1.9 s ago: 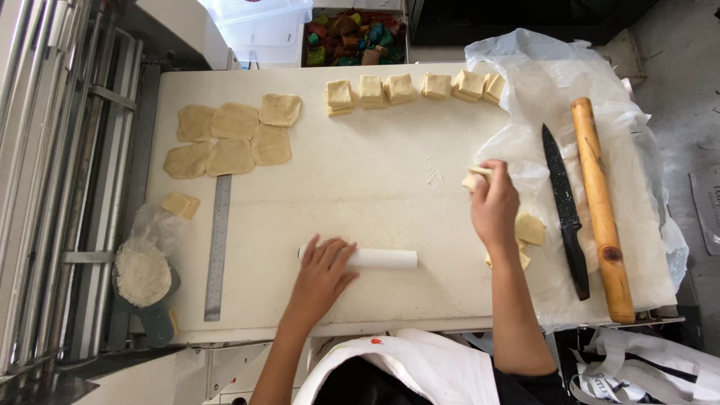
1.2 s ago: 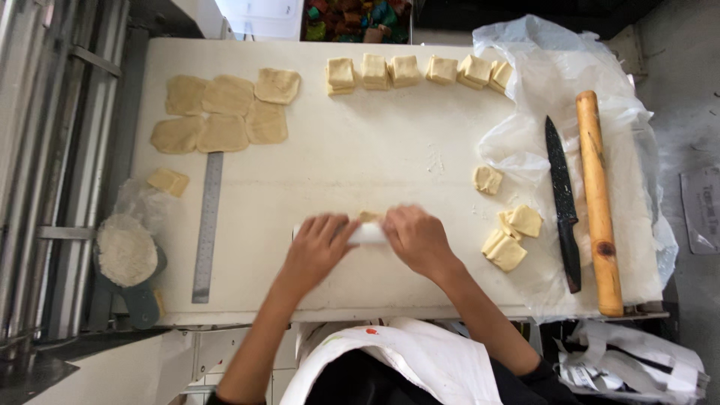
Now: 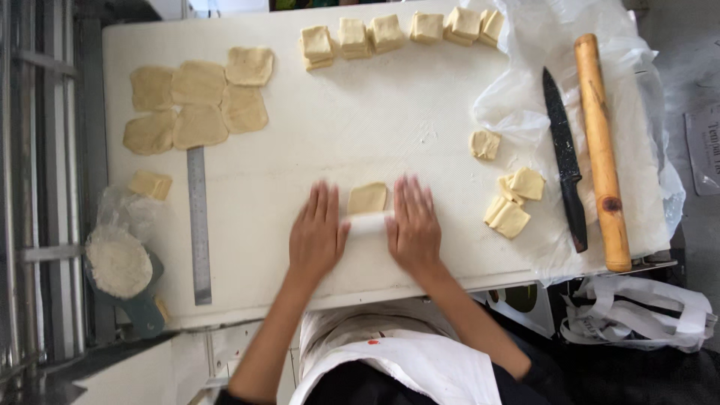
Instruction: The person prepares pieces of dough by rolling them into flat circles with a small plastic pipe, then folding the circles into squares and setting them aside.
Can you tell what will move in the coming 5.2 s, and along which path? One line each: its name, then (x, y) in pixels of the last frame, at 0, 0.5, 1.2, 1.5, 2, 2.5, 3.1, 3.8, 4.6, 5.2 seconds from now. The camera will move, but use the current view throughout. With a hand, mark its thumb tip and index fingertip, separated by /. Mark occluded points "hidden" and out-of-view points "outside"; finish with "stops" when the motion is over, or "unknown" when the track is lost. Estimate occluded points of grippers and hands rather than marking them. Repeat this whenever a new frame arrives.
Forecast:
white plastic pipe: (362, 225) (366, 241) (373, 186) (364, 223) (358, 240) (355, 261) (374, 207) (370, 193) (373, 214) (369, 205)
pale dough piece: (367, 200) (371, 219) (367, 185) (373, 221) (378, 234) (392, 216) (381, 198) (375, 195) (378, 203) (373, 201)
left hand: (348, 221)/(332, 187) (355, 248)/(345, 209) (350, 118)/(343, 97) (365, 221)/(358, 174) (362, 236)/(379, 223) (373, 206)/(365, 201) (357, 188)/(363, 152) (351, 148)/(340, 120) (367, 202)/(344, 161) (368, 199)/(328, 151)
right hand: (389, 217)/(399, 183) (386, 252)/(397, 216) (398, 141)/(410, 115) (393, 216)/(398, 182) (398, 260)/(397, 233) (395, 274)/(390, 254) (389, 223)/(395, 197) (392, 158)/(392, 125) (396, 201)/(395, 162) (399, 197)/(401, 158)

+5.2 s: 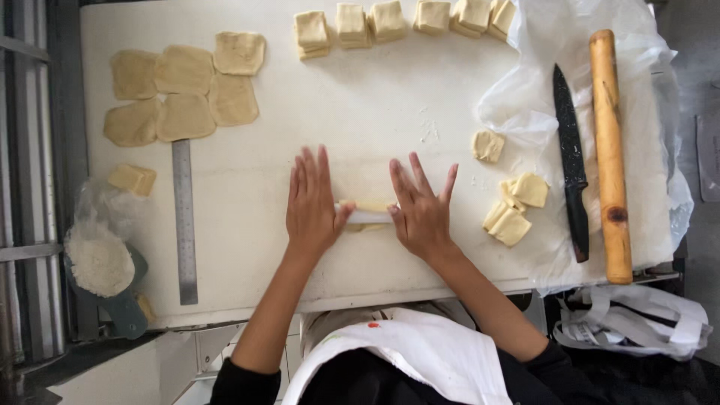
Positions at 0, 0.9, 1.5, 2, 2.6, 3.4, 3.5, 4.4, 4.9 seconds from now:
white plastic pipe: (362, 216) (361, 248) (371, 253) (369, 251) (371, 250) (375, 256) (363, 254) (374, 197) (370, 175)
pale dough piece: (364, 215) (382, 232) (331, 153) (280, 111) (287, 110) (275, 109) stops
pale dough piece: (487, 146) (487, 146) (487, 146) (487, 146) (487, 146) (420, 212) (395, 219) (374, 187) (372, 180)
left hand: (361, 210)/(320, 160) (378, 238)/(383, 231) (319, 124)/(322, 137) (318, 109)/(299, 108) (342, 131)/(312, 91) (430, 200)/(439, 184) (408, 203)/(419, 185) (345, 186)/(342, 147) (347, 135)/(339, 103)
right hand: (393, 207)/(395, 167) (409, 262)/(410, 236) (411, 263)/(411, 238) (408, 262)/(410, 237) (410, 262)/(412, 236) (401, 271)/(403, 240) (392, 268)/(386, 241) (391, 168)/(386, 133) (386, 137)/(388, 100)

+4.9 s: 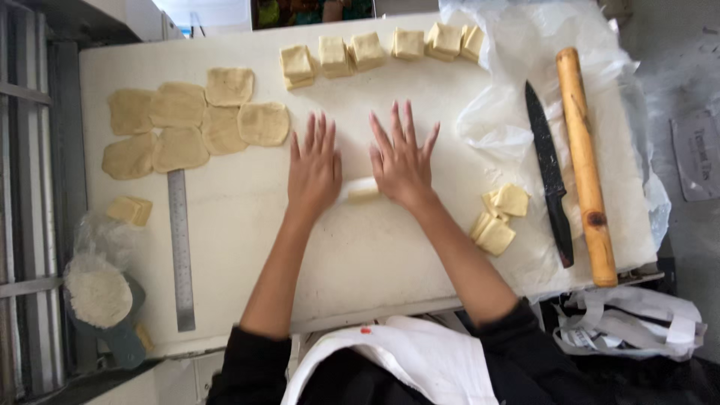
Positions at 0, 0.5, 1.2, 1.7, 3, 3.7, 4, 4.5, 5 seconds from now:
white plastic pipe: (360, 188) (364, 198) (364, 242) (364, 265) (360, 207) (364, 234) (365, 235) (367, 248) (365, 234)
pale dough piece: (362, 194) (369, 213) (380, 246) (392, 232) (364, 215) (365, 226) (367, 225) (392, 237) (384, 211)
left hand: (337, 151)/(328, 121) (345, 168)/(329, 140) (383, 269)/(375, 231) (381, 226)/(377, 220) (345, 177)/(327, 142) (356, 235)/(327, 200) (380, 253)/(333, 202) (381, 235)/(391, 226) (370, 180)/(377, 197)
right hand: (374, 152)/(375, 118) (383, 167)/(382, 133) (402, 245)/(394, 212) (401, 284)/(401, 258) (367, 174)/(361, 139) (397, 209)/(390, 178) (400, 213)/(393, 185) (404, 248)/(398, 229) (406, 195)/(380, 197)

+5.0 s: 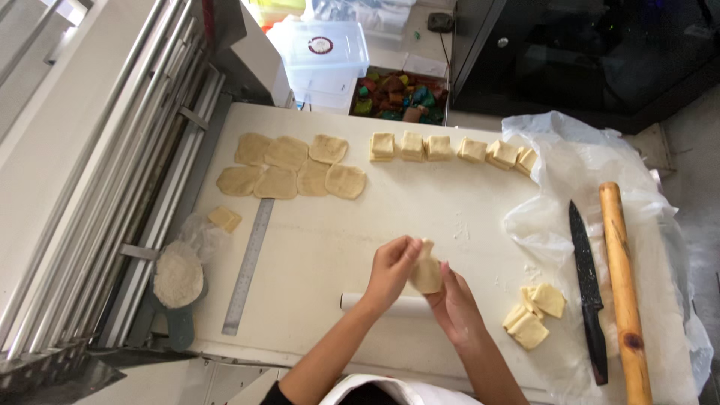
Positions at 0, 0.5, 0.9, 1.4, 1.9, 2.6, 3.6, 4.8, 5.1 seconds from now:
white plastic pipe: (391, 305) (391, 305) (391, 305) (391, 305) (388, 263) (419, 269) (406, 276) (388, 276) (392, 282)
pale dough piece: (425, 270) (444, 242) (459, 226) (364, 137) (363, 152) stops
stack of dough squares: (381, 146) (381, 146) (388, 141) (282, 223) (323, 286) (520, 256) stops
pale dough piece: (548, 298) (548, 298) (548, 298) (548, 298) (548, 298) (548, 297) (397, 306) (388, 287) (390, 281)
left hand: (420, 238)/(422, 256) (389, 159)/(381, 160) (402, 149)/(380, 131) (293, 222)/(263, 199) (320, 283)/(302, 263) (461, 319)/(460, 296) (381, 330)/(381, 311) (377, 254)/(372, 225) (380, 268)/(371, 237)
right hand: (447, 262)/(422, 259) (470, 239)/(452, 235) (472, 226)/(468, 219) (369, 149)/(365, 146) (360, 266)/(345, 236) (557, 291)/(576, 280) (401, 290)/(396, 267) (400, 258)/(403, 227) (404, 276)/(414, 241)

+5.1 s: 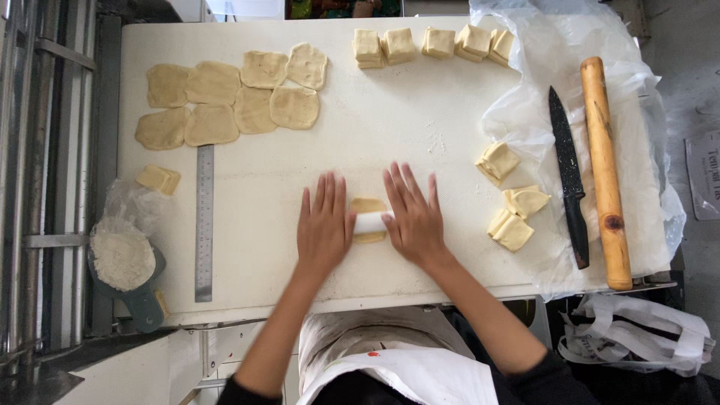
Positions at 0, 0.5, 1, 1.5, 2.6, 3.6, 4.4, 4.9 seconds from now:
white plastic pipe: (369, 223) (382, 267) (492, 225) (459, 232) (364, 211) (481, 216) (491, 221) (497, 225)
pale dough piece: (368, 219) (373, 230) (378, 238) (385, 247) (367, 215) (377, 234) (208, 180) (221, 181)
left hand: (355, 208)/(340, 176) (345, 267)/(356, 256) (384, 219)/(381, 207) (369, 242)/(359, 221) (349, 193)/(335, 159) (392, 214)/(368, 196) (222, 154)/(205, 163) (193, 145)/(202, 149)
right hand: (381, 212)/(388, 172) (408, 269)/(408, 249) (462, 252)/(473, 252) (449, 255)/(466, 248) (379, 201)/(379, 164) (465, 248)/(480, 236) (470, 249)/(483, 245) (479, 252)/(490, 248)

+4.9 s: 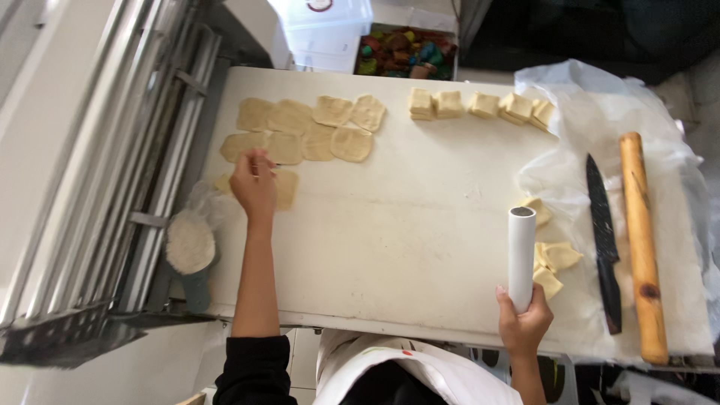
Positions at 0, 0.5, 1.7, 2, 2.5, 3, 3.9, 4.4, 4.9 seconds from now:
white plastic pipe: (521, 260) (657, 316) (475, 272) (399, 254) (390, 236) (396, 270) (491, 265) (396, 249) (392, 249)
pale dough piece: (548, 283) (548, 283) (548, 283) (548, 283) (391, 236) (389, 244) (425, 267) (397, 239) (391, 237)
left hand: (262, 151)/(268, 156) (526, 271)/(517, 253) (386, 240)/(387, 224) (380, 230)/(374, 209) (375, 217)/(364, 192) (369, 280)/(381, 258) (415, 258)/(413, 245) (382, 224)/(374, 202) (379, 225)/(372, 197)
right hand: (501, 287)/(513, 286) (598, 321)/(606, 327) (474, 298)/(495, 287) (410, 268)/(419, 244) (405, 222)/(405, 190) (421, 279)/(417, 252) (482, 286)/(494, 284) (401, 260)/(415, 238) (405, 228)/(403, 198)

